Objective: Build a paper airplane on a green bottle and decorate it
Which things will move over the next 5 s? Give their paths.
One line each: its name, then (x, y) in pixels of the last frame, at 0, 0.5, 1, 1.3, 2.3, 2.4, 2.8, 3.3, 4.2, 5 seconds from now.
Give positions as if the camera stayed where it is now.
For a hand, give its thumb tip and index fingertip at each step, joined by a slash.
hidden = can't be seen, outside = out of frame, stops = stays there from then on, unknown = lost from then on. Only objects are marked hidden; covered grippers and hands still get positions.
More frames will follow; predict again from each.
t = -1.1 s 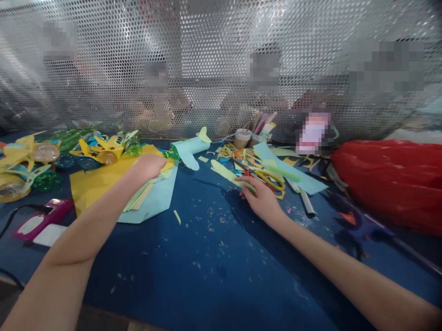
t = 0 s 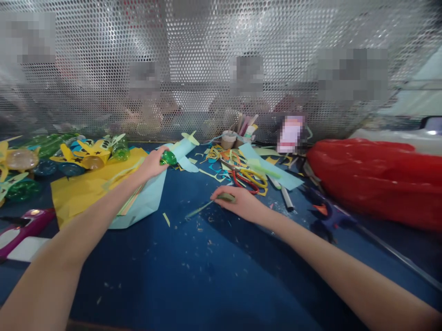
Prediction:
green bottle airplane with blue paper wings: (180, 151) (204, 168) (199, 167) (199, 167) (197, 167) stops
light green paper propeller strip: (209, 203) (207, 205) (208, 212) stops
dark blue hot glue gun: (331, 213) (331, 213) (331, 213) (331, 213) (364, 177) (347, 172) (250, 192) (233, 217) (235, 216) (239, 219)
left hand: (168, 165)/(170, 152) (206, 197)/(210, 192) (203, 195)/(207, 188) (204, 197)/(207, 188) (202, 198)/(205, 186) (202, 196)/(204, 185) (199, 191)/(200, 182) (198, 191)/(201, 175) stops
right hand: (217, 200)/(213, 200) (212, 206)/(210, 208) (210, 216)/(216, 212) (263, 185)/(265, 190) (338, 194)/(344, 193) (314, 195)/(318, 187) (240, 209)/(242, 210) (226, 219)/(225, 214) (232, 219)/(229, 217) (236, 223)/(234, 224)

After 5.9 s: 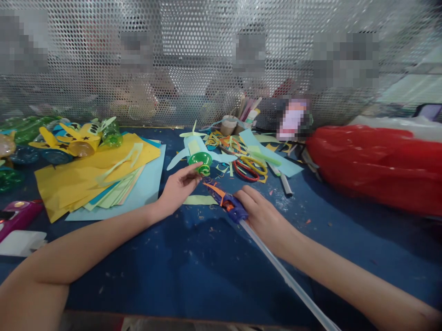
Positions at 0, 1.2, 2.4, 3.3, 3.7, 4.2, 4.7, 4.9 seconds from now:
light green paper propeller strip: (206, 200) (206, 200) (206, 200) (206, 200) (207, 198) (211, 186) (212, 180) (211, 179)
dark blue hot glue gun: (232, 207) (239, 205) (303, 182) (321, 200) (332, 204) stops
left hand: (197, 180)/(204, 164) (200, 181)/(207, 170) (200, 181)/(206, 169) (194, 174)/(195, 164) (194, 174)/(195, 163) (184, 160)/(208, 168) stops
right hand: (234, 207)/(230, 210) (237, 214)/(247, 220) (288, 183)/(281, 196) (269, 196)/(275, 200) (221, 200)/(220, 203) (217, 181)/(216, 182) (219, 179)/(219, 181) (219, 178)/(220, 181)

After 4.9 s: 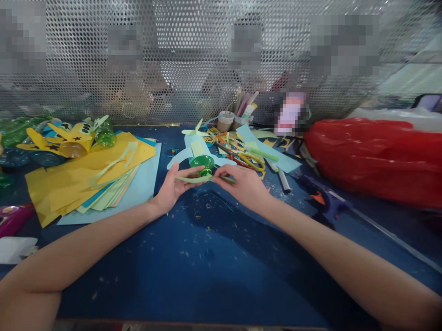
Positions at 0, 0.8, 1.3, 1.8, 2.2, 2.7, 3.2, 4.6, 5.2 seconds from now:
light green paper propeller strip: (206, 178) (202, 181) (203, 179) (202, 179) (191, 174) (179, 171) (168, 161) (169, 151) (169, 151)
light blue paper offcut: (267, 151) (267, 151) (267, 151) (267, 151) (267, 151) (267, 151) (256, 140) (258, 141) (268, 136)
left hand: (177, 157)/(205, 169) (206, 186)/(206, 173) (202, 177)/(204, 169) (200, 175)/(204, 169) (188, 163)/(185, 162) (182, 157)/(179, 157) (171, 150)/(162, 143) (190, 173)/(186, 182) (193, 173)/(187, 182)
right hand: (215, 176)/(216, 179) (208, 180)/(215, 182) (211, 183)/(213, 178) (213, 181)/(212, 180) (211, 187)/(213, 192) (212, 188)/(214, 195) (264, 156)/(263, 150) (268, 154)/(268, 145) (270, 135)/(269, 127)

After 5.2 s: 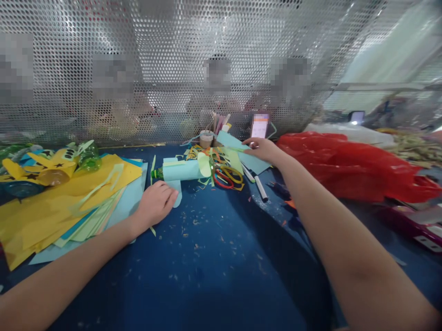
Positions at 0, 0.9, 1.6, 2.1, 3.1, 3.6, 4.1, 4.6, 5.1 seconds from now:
light blue paper offcut: (243, 152) (229, 152) stops
white pen with gray cap: (247, 173) (246, 167) (238, 150) (246, 142) (256, 159) (271, 142) (249, 169) stops
white marker with black tip: (261, 188) (261, 188) (261, 188) (261, 188) (261, 188) (261, 188) (261, 188) (261, 189) (256, 154)
left hand: (178, 192)/(173, 200) (178, 192)/(174, 200) (177, 194)/(174, 204) (179, 200)/(177, 208) (178, 201)/(169, 212) (179, 203)/(171, 212) (179, 203)/(173, 211) (181, 207)/(180, 212) (183, 207)/(181, 212)
right hand: (244, 151)/(243, 144) (248, 167)/(248, 168) (247, 136)/(247, 144) (262, 124)/(258, 129) (266, 157)/(264, 157) (275, 144)/(274, 142) (253, 173)/(252, 172) (258, 179)/(259, 180) (252, 158)/(254, 151)

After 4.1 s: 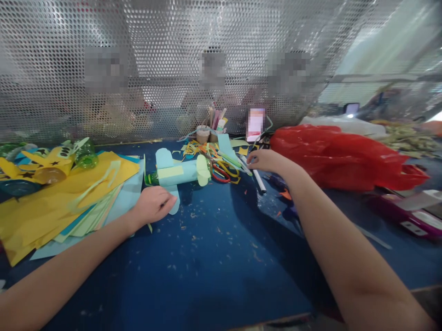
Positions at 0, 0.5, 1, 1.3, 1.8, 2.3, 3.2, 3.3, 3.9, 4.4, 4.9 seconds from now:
white marker with black tip: (259, 181) (256, 181) (251, 147) (200, 193) (184, 190) (182, 197) (179, 198) (179, 198) (188, 198) (188, 198) (199, 177)
left hand: (176, 197)/(170, 205) (178, 201)/(178, 206) (180, 201)/(178, 206) (176, 202)/(176, 191) (177, 205)/(175, 205) (178, 208)/(175, 207) (176, 205)/(174, 205) (176, 206)/(174, 205) (179, 208)/(175, 207) (178, 207)/(175, 209) (178, 209)/(176, 212)
right hand: (248, 167)/(248, 165) (253, 173)/(255, 173) (247, 151)/(249, 144) (192, 190)/(190, 194) (188, 183)/(178, 195) (184, 185)/(180, 200) (181, 188)/(177, 197) (182, 188)/(178, 197) (182, 191)/(180, 201) (185, 191)/(181, 201) (202, 171)/(203, 174)

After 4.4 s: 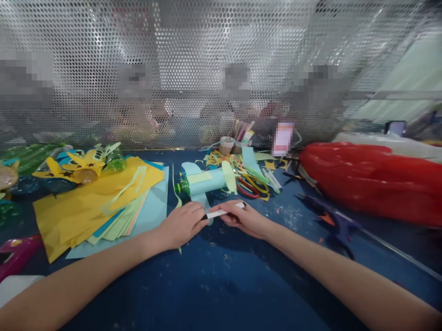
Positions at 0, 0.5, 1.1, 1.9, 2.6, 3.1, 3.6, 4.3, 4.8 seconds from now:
white marker with black tip: (222, 211) (234, 189) (222, 200) (227, 202) (229, 207) (224, 203) (230, 202) (225, 198) (227, 198)
left hand: (209, 219)/(203, 220) (212, 222)/(205, 224) (219, 236)/(211, 231) (220, 236)/(211, 230) (220, 238)/(210, 233) stops
right hand: (219, 203)/(212, 213) (235, 183)/(235, 186) (212, 195)/(221, 200) (215, 197)/(225, 201) (214, 204)/(224, 208) (211, 198)/(220, 202) (220, 199)/(229, 201) (213, 191)/(222, 199) (218, 191)/(227, 197)

